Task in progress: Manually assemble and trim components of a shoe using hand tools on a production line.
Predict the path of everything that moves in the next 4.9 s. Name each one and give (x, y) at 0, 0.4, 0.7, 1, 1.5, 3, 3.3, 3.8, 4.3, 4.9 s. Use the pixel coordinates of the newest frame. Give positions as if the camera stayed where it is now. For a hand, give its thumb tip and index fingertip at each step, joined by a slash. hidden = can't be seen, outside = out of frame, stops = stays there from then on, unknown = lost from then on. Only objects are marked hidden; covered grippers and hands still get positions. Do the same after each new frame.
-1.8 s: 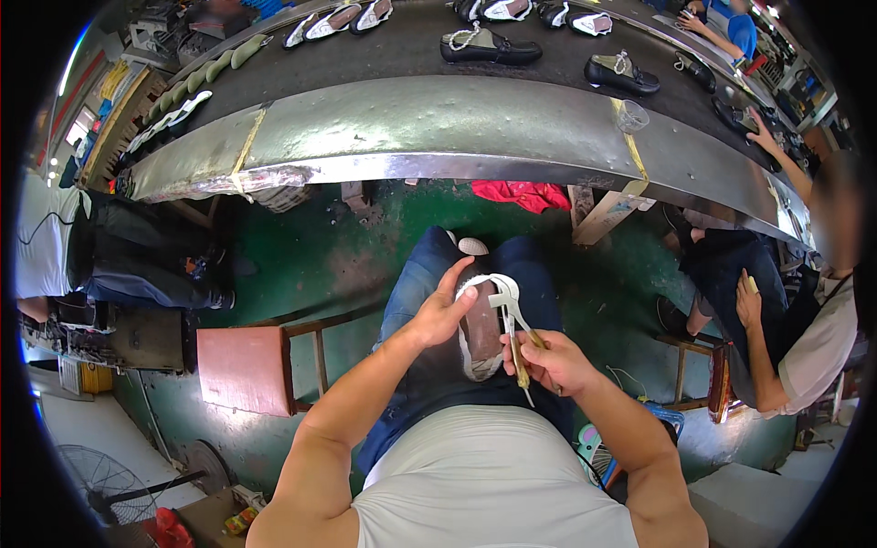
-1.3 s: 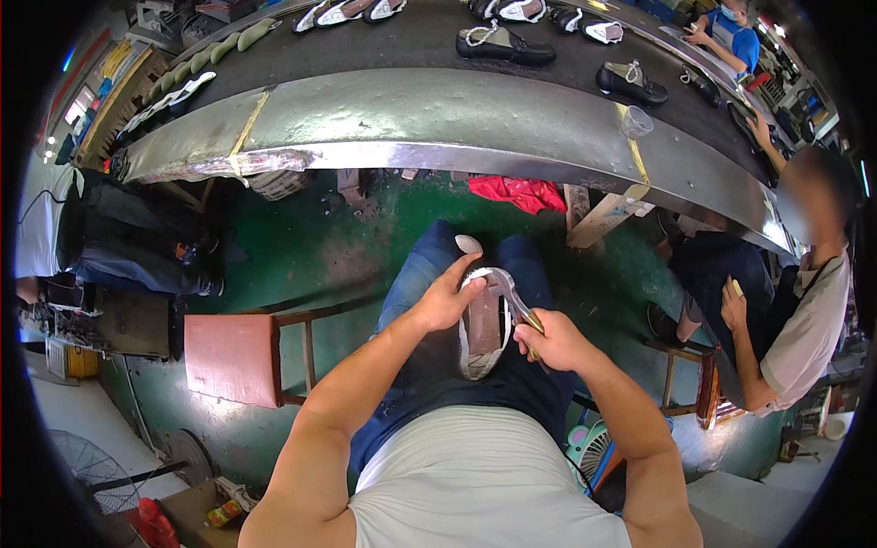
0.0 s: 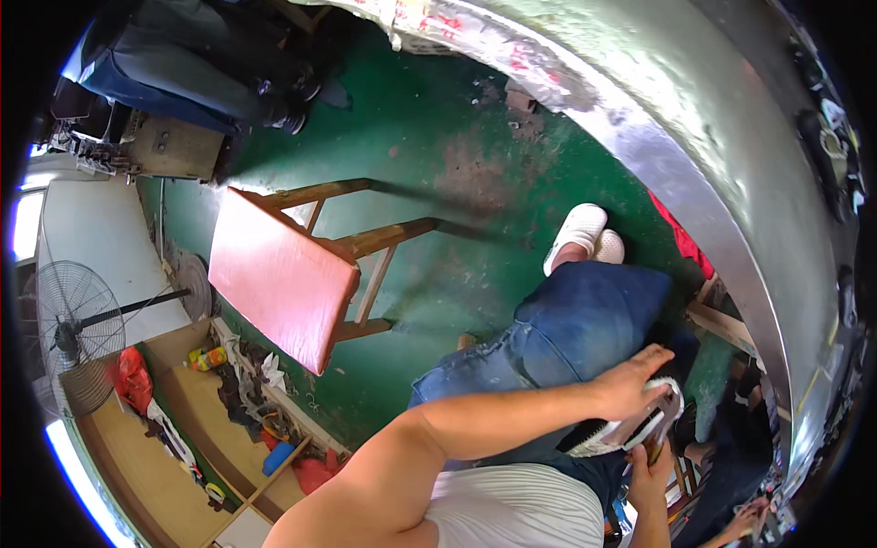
metal lasting pliers: (655, 430) (658, 431) (656, 432) (657, 435) (657, 427) (641, 476) (649, 480) (650, 460) (644, 430) (643, 446)
black loafer with white lining: (628, 422) (629, 422) (628, 424) (628, 426) (629, 419) (602, 484) (612, 483) (622, 441) (612, 417) (618, 425)
left hand: (660, 387)/(668, 350) (662, 392)/(670, 351) (663, 390)/(670, 351) (664, 393)/(671, 355) (662, 389)/(670, 345) (570, 482)/(631, 465) (577, 483)/(646, 458) (588, 445)/(636, 396) (601, 410)/(602, 398) (575, 456)/(607, 398)
right hand: (638, 445)/(641, 440) (642, 442)/(645, 438) (641, 443)/(643, 440) (642, 446)/(645, 443) (642, 440)/(645, 436) (610, 498)/(635, 471) (607, 503)/(642, 468) (611, 477)/(661, 459) (604, 441)/(623, 423) (616, 470)/(626, 455)

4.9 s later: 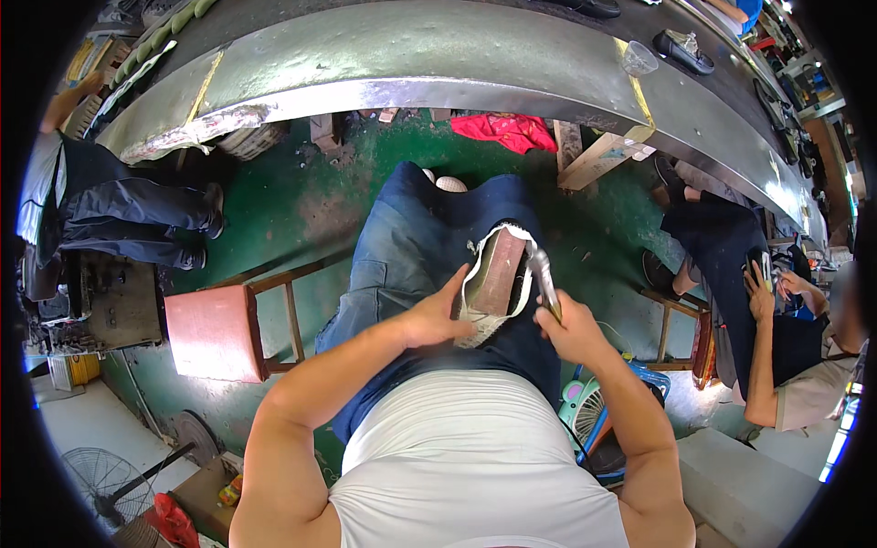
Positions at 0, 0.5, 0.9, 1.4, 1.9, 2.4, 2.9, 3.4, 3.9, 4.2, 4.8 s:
metal lasting pliers: (545, 284) (508, 320) (510, 307) (539, 287) (520, 270) (513, 308) (538, 311) (541, 302) (526, 303) (532, 300) (548, 296)
black loafer with white lining: (496, 281) (498, 282) (497, 272) (498, 272) (500, 272) (502, 274) (516, 276) (515, 271) (500, 271) (504, 267) (518, 265)
left hand: (474, 329)/(471, 269) (462, 288)/(464, 277) (462, 279)/(460, 263) (484, 300)/(496, 267) (484, 312)/(488, 271) (482, 313)/(464, 269) (497, 325)/(481, 269) (499, 323)/(482, 267) (484, 320)/(465, 267) (492, 322)/(468, 267) (502, 315)/(487, 262)
right hand: (537, 320)/(542, 305) (536, 334)/(537, 320) (526, 332)/(530, 314) (543, 312)/(547, 304) (525, 289)/(539, 291) (517, 323)/(528, 317) (539, 332)/(545, 325) (541, 322)/(547, 325) (526, 322)/(535, 321) (533, 320)/(538, 320) (546, 315)/(551, 319)

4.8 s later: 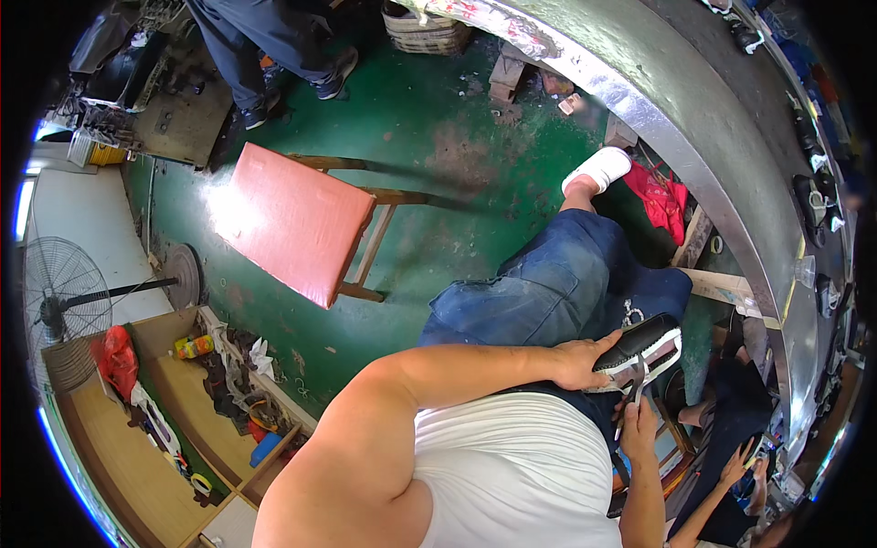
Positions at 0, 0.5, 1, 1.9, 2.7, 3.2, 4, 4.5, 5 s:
metal lasting pliers: (637, 386) (630, 376) (631, 372) (625, 372) (638, 408) (622, 402) (615, 376) (614, 373) (648, 349)
black loafer with white lining: (640, 352) (630, 345) (631, 341) (625, 341) (673, 363) (619, 359) (606, 339) (617, 349) (618, 349)
left hand: (605, 383)/(614, 328) (594, 380)/(600, 321) (596, 376)/(601, 318) (589, 376)/(594, 317) (666, 370)/(694, 311) (605, 360)/(610, 333) (596, 339)/(602, 304) (603, 346)/(628, 318) (602, 358)/(628, 333)
right hand: (629, 402)/(623, 403) (622, 395)/(617, 395) (624, 392)/(618, 391) (620, 391)/(613, 389) (621, 420)/(622, 412) (609, 432)/(615, 410) (612, 399)/(622, 381) (602, 396)/(596, 392) (639, 370)/(627, 376)

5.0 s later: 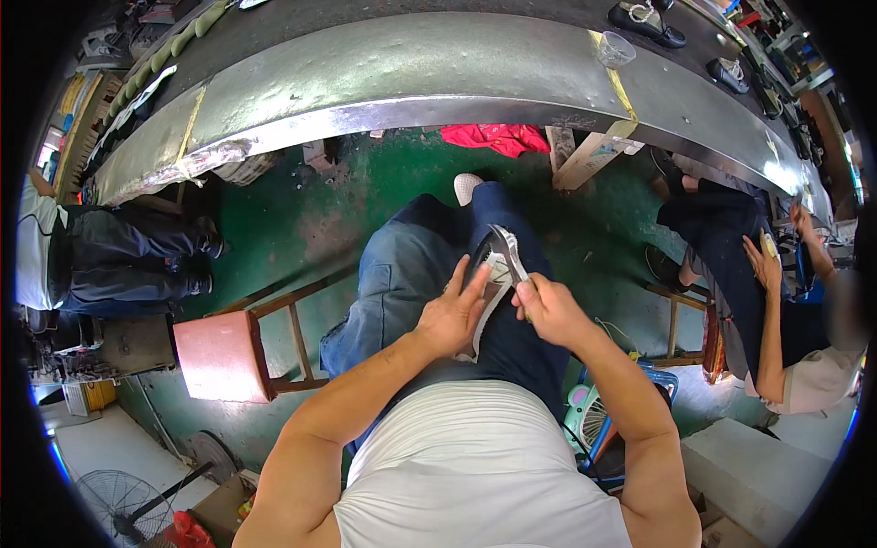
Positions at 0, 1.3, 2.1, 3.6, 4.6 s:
metal lasting pliers: (515, 266) (554, 214) (538, 69) (518, 70) (539, 269)
black loafer with white lining: (488, 288) (422, 232) outside stops
black loafer with white lining: outside outside outside outside (457, 290)
left hand: (480, 306)/(485, 268) (391, 272)/(392, 220) outside outside (489, 257)/(463, 226)
right hand: (517, 290)/(521, 303) (560, 242)/(575, 218) (548, 90)/(562, 70) (535, 96)/(544, 73) (533, 299)/(531, 292)

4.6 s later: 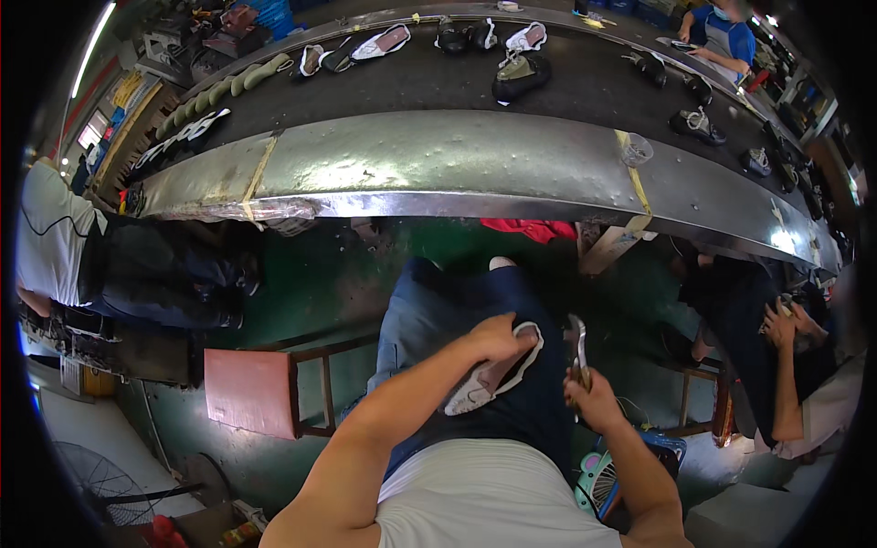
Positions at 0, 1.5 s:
metal lasting pliers: (578, 356) (506, 355)
black loafer with white lining: (495, 370) (477, 363)
left hand: (536, 344)/(513, 314) (473, 334)/(476, 307)
right hand: (571, 382)/(569, 376) (515, 375)/(520, 368)

